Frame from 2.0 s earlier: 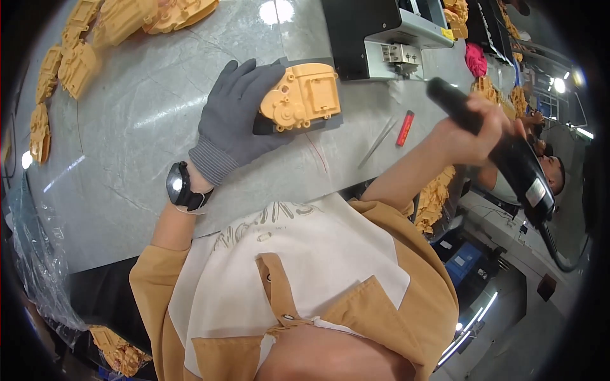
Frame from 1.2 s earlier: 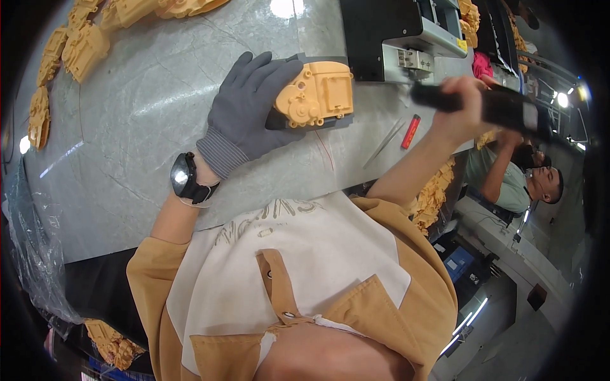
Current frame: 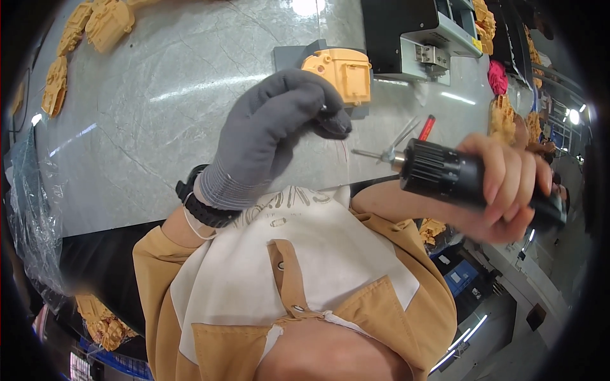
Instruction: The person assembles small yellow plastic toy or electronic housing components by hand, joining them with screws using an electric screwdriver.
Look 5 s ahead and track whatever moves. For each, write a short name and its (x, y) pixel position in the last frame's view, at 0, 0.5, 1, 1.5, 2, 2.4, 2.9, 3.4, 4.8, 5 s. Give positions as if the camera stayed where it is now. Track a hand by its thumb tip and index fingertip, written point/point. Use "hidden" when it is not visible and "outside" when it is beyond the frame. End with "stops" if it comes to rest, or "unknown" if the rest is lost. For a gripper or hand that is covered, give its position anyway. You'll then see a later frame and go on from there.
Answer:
black electric screwdriver: (481, 183) (461, 224) (458, 215) (451, 189) (457, 50) (433, 23) (496, 102) (498, 154) (475, 153) (474, 151)
yellow plastic housing: (337, 76) (337, 76) (337, 76) (337, 76) (320, 76) (319, 76) (333, 81) hidden hidden hidden
yellow plastic housing: (54, 87) (54, 87) (54, 87) (54, 87) (54, 87) (54, 87) (54, 87) (54, 87) (339, 84) (345, 84)
left hand: (319, 103)/(336, 117) (306, 112)/(343, 116) (295, 103)/(331, 101) (295, 93)/(335, 86) (310, 103)/(289, 60) (311, 96)/(295, 55) (326, 71)/(309, 34) unknown
right hand: (529, 222)/(545, 195) (494, 293)/(529, 275) (497, 284)/(535, 262) (497, 256)/(536, 232) (414, 6)/outside (368, 2)/outside (461, 71)/(495, 39) (515, 152)/(520, 144) (486, 146)/(496, 128) (485, 144)/(498, 126)

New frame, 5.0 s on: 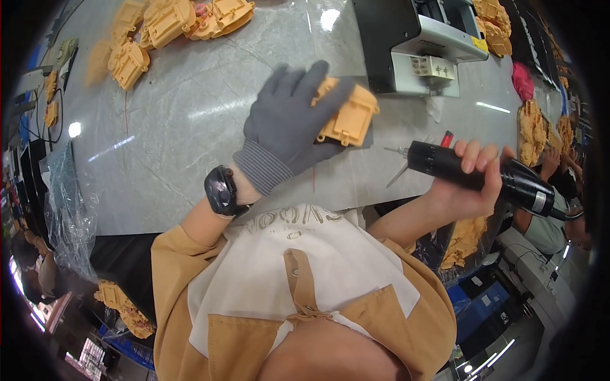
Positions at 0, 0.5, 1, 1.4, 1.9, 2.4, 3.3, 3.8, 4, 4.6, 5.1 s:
black electric screwdriver: (484, 175) (483, 180) (479, 176) (481, 187) (478, 191) (465, 197) (437, 202) (435, 194) (457, 170) (417, 58) (368, 37)
left hand: (336, 144)/(347, 81) (334, 153)/(355, 101) (354, 134)/(351, 73) (342, 137)/(349, 77) (342, 173)/(355, 118) (309, 175)/(318, 162) (309, 166)/(323, 158) (302, 172)/(320, 159) (299, 142)/(246, 83) (320, 135)/(309, 79) (321, 134)/(301, 77)
right hand: (496, 166)/(512, 143) (501, 177)/(520, 151) (498, 169)/(515, 143) (504, 183)/(525, 154) (515, 204)/(541, 162) (519, 228)/(535, 188) (497, 255)/(541, 194) (498, 244)/(543, 163) (520, 206)/(565, 124) (357, 26)/outside (310, 15)/outside

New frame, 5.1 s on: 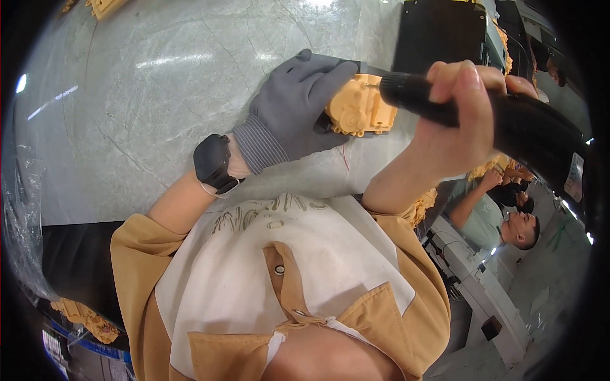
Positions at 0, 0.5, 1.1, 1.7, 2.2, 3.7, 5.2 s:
black electric screwdriver: (491, 118) (497, 189) (499, 195) (491, 213) (486, 195) (491, 214) (469, 199)
left hand: (344, 127)/(356, 68) (335, 128)/(361, 80) (334, 130)/(359, 79) (338, 126)/(363, 81) (340, 132)/(369, 83) (339, 126)/(367, 78) (335, 126)/(366, 77)
right hand: (470, 68)/(517, 67) (500, 174)/(534, 167) (503, 178)/(522, 172) (489, 209)/(527, 193) (473, 170)/(512, 162) (497, 206)/(524, 196) (455, 191)/(511, 167)

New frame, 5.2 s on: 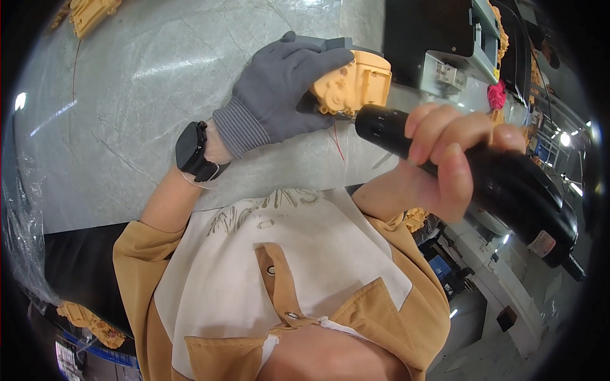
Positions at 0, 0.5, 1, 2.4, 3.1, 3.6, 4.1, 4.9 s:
black electric screwdriver: (475, 170) (443, 162) (448, 145) (462, 172) (463, 170) (463, 171) (463, 175) (513, 177)
yellow plastic housing: (93, 13) (93, 13) hidden hidden (385, 41) (374, 51) (383, 62) (363, 74)
right hand: (458, 162)/(519, 124) (423, 170)/(493, 130) (403, 134)/(477, 96) (471, 165)/(483, 150) (472, 164)/(482, 147) (471, 162)/(481, 146) (471, 168)/(482, 149) (522, 165)/(538, 160)

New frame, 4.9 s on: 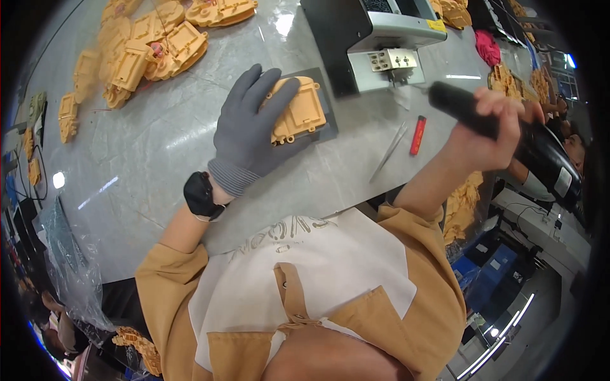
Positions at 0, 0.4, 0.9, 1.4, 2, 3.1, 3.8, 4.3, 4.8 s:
black electric screwdriver: (510, 135) (486, 149) (426, 150) (410, 125) (493, 126) (381, 149) (408, 170) (378, 192) (394, 184)
left hand: (301, 138)/(305, 85) (289, 151)/(272, 92) (292, 148)/(279, 93) (294, 148)/(280, 93) (291, 144)/(277, 90) (291, 171)/(281, 148) (288, 163)/(275, 161) (278, 157)/(273, 151) (286, 161)/(284, 143)
right hand: (512, 115)/(532, 98) (475, 134)/(507, 94) (389, 124)/(448, 74) (356, 98)/(422, 63) (492, 106)/(521, 103) (413, 147)/(428, 96) (437, 168)/(470, 110) (383, 197)/(449, 120) (411, 186)/(468, 121)

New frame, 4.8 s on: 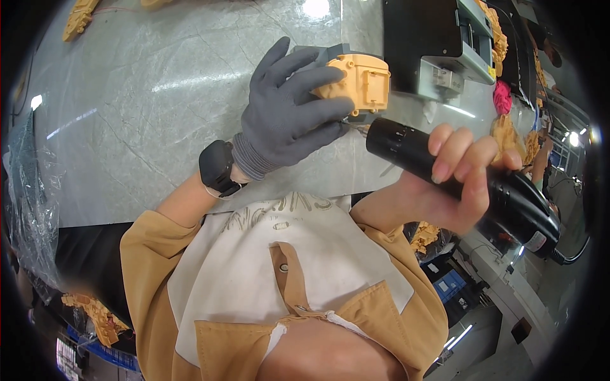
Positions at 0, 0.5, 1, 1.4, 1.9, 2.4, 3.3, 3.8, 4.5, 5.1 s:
black electric screwdriver: (464, 175) (463, 175) (463, 175) (464, 172) (462, 173) (461, 162) (458, 141) (460, 124) (481, 184) (486, 204)
left hand: (335, 127)/(348, 108) (333, 128)/(340, 117) (332, 128)/(328, 116) (333, 133)/(331, 118) (338, 126)/(342, 77) (334, 116)/(338, 67) (333, 117)/(344, 67) (336, 117)/(344, 62) (398, 180)/(423, 159) (414, 168)/(428, 161)
right hand: (480, 180)/(525, 151) (484, 186)/(526, 153) (478, 183)/(522, 150) (473, 172)/(519, 138) (467, 167)/(519, 137) unknown

